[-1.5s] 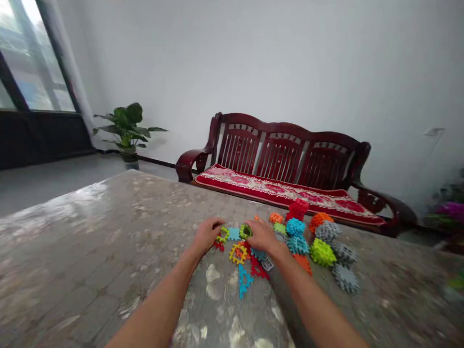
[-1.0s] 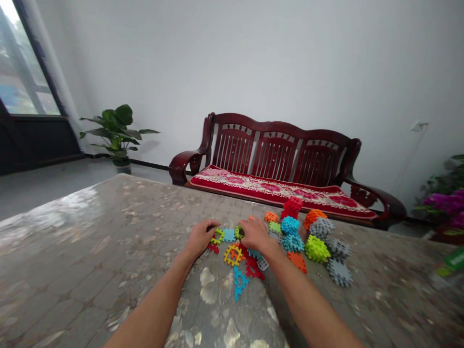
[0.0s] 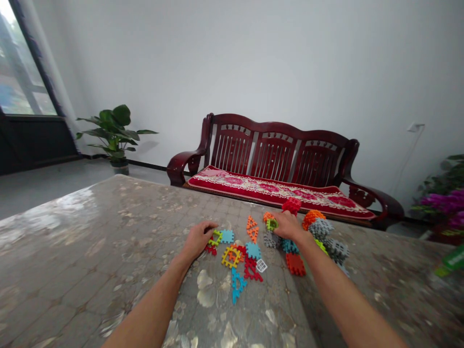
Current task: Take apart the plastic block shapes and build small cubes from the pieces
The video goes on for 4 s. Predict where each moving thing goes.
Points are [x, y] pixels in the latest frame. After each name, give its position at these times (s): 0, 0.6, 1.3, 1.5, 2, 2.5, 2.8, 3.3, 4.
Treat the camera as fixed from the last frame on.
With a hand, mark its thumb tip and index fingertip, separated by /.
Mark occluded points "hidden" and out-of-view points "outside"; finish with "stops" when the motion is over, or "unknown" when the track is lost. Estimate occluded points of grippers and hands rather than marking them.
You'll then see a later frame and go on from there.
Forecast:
right hand: [279, 230]/[270, 215] [287, 225]/[271, 215] [285, 231]/[279, 222] [285, 231]/[280, 225] [287, 230]/[282, 225] [288, 232]/[283, 227] [293, 227]/[287, 222] [299, 249]/[296, 246] [296, 249]/[293, 247]

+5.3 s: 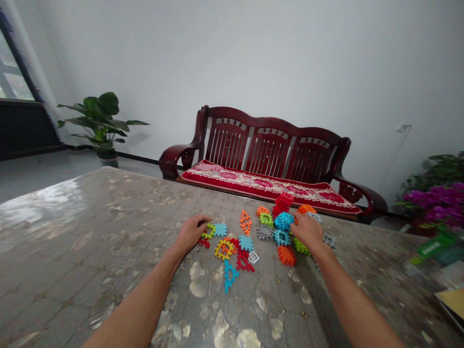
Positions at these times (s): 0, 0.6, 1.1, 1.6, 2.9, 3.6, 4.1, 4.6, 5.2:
light blue solid square piece: hidden hidden [284, 235] [286, 222] [262, 250] [262, 250] [262, 250] [260, 251] [275, 238]
blue square frame piece: [282, 237] [282, 237] [282, 237] [282, 237] [283, 236] [286, 217] stops
right hand: [295, 224]/[292, 218] [290, 223]/[290, 209] [291, 244]/[285, 227] [286, 225]/[287, 212] [284, 247]/[280, 227] [285, 221]/[285, 211] [278, 240]/[272, 229] [264, 261]/[262, 249] [280, 247]/[279, 235]

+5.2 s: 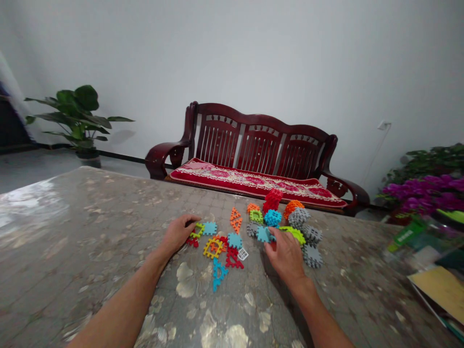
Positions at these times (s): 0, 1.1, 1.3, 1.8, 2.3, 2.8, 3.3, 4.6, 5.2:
light blue solid square piece: [235, 241] [234, 241] [234, 241] [235, 243] [272, 228] stops
right hand: [269, 243]/[268, 231] [237, 249]/[236, 232] [236, 249]/[236, 232] [238, 253]/[237, 233] [277, 234]/[279, 217] [292, 231]/[291, 216] [297, 239]/[295, 226] [287, 227]/[282, 228] [305, 246]/[295, 233]

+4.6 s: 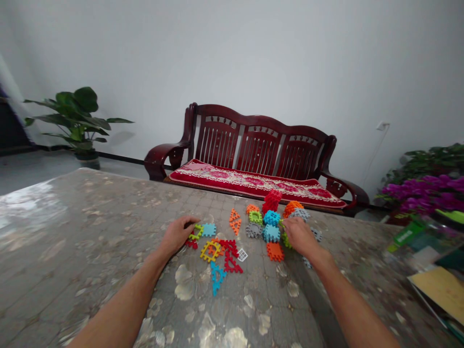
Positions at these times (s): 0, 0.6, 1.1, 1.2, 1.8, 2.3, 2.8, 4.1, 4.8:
right hand: [287, 228]/[281, 228] [305, 247]/[295, 234] [302, 256]/[290, 243] [303, 256]/[291, 243] [277, 220]/[277, 209] [298, 230]/[296, 221] [302, 245]/[295, 228] [232, 250]/[229, 239] [237, 247]/[232, 239]

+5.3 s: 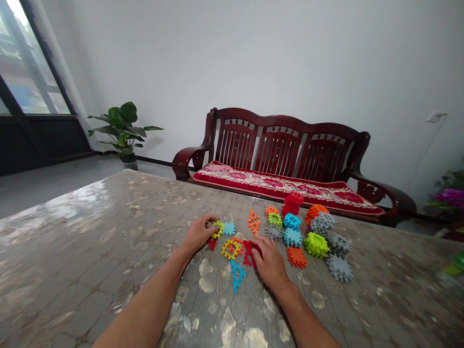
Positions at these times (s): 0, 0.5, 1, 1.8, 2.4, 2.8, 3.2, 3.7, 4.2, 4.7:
orange triangle pieces: [254, 222] [254, 222] [254, 222] [249, 220] [244, 226] [243, 225] [245, 226] [244, 227] stops
right hand: [255, 248]/[248, 243] [251, 249]/[245, 248] [258, 247]/[250, 241] [249, 228]/[250, 222] [247, 231]/[245, 226] [254, 221]/[245, 216] [254, 223]/[248, 221] [255, 219]/[249, 217] [254, 226]/[245, 220] [249, 231]/[241, 217]

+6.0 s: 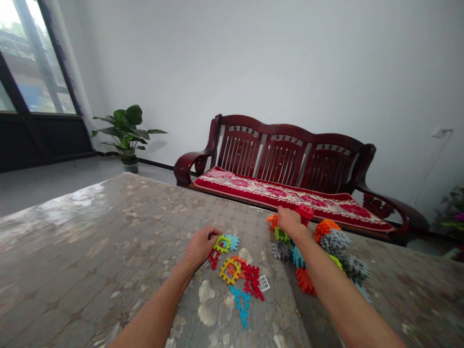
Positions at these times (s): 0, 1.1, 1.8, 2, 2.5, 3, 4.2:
blue triangle piece: [241, 303] [241, 303] [241, 303] [241, 303] [240, 299] [244, 266] [244, 266]
red triangle piece: [253, 287] [253, 287] [251, 280] [251, 281] [249, 280] [253, 271] [253, 275]
left hand: [215, 237]/[220, 236] [217, 238]/[221, 236] [215, 239]/[220, 232] [215, 238]/[221, 233] [224, 251]/[227, 233] [223, 246]/[226, 233] [221, 244]/[225, 236]
right hand: [278, 219]/[278, 212] [258, 276]/[255, 253] [266, 271]/[260, 253] [268, 271]/[261, 254] [244, 325]/[249, 262] [247, 275]/[250, 249] [267, 264]/[262, 253]

